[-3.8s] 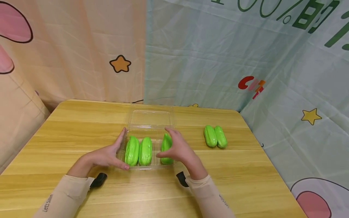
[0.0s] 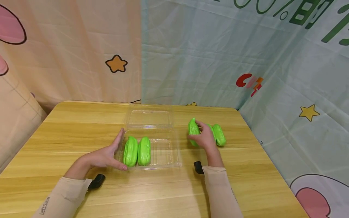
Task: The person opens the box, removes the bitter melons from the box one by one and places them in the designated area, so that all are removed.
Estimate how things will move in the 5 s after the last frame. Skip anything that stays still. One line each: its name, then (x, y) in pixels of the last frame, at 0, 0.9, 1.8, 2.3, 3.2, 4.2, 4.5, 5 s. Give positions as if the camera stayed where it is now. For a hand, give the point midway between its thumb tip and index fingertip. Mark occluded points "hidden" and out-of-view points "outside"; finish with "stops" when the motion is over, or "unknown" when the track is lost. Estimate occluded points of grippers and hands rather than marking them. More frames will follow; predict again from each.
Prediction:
green bitter melon: (194, 132) (200, 134) stops
right hand: (191, 129) (198, 132) (197, 126) (187, 123) (167, 130) (149, 143) (145, 146) (141, 150)

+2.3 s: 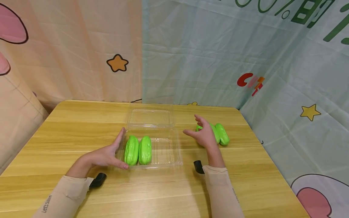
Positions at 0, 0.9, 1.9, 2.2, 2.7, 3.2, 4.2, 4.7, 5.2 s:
green bitter melon: (145, 150) (145, 150) (145, 150) (145, 150) (145, 151) (145, 151) (152, 144) (159, 138) (170, 133)
right hand: (188, 123) (167, 129) (150, 142) (146, 145) (141, 149) (140, 150) (148, 142) (156, 137) (168, 132)

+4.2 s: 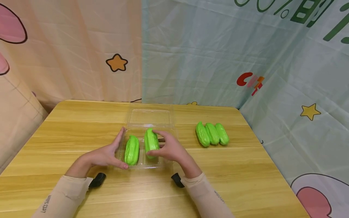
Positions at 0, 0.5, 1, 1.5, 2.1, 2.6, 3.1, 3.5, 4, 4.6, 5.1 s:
green bitter melon: (152, 144) (158, 138) (169, 132) (180, 131) (187, 133) (191, 135) (193, 135) stops
right hand: (148, 142) (155, 137) (167, 131) (178, 129) (186, 131) (189, 133) (191, 133) (191, 134) (192, 135) (188, 129) (180, 128)

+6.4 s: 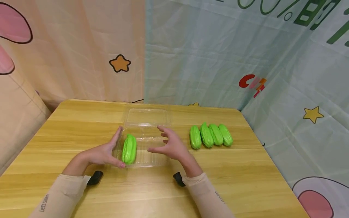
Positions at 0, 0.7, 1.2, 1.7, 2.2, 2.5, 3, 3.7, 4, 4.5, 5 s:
green bitter melon: (129, 149) (129, 149) (130, 149) (129, 150) (129, 150) (130, 150) (131, 149) (138, 141) (143, 137) (148, 135) (155, 133)
right hand: (151, 138) (132, 145) (126, 148) (124, 149) (124, 150) (124, 149) (125, 147) (133, 139) (139, 136) (144, 134) (152, 131)

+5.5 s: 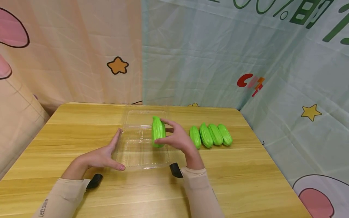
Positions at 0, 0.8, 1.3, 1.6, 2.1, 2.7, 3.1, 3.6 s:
green bitter melon: (159, 132) (170, 129) (179, 130) (181, 134) (184, 137) stops
right hand: (156, 130) (168, 127) (178, 129) (179, 132) (182, 134) stops

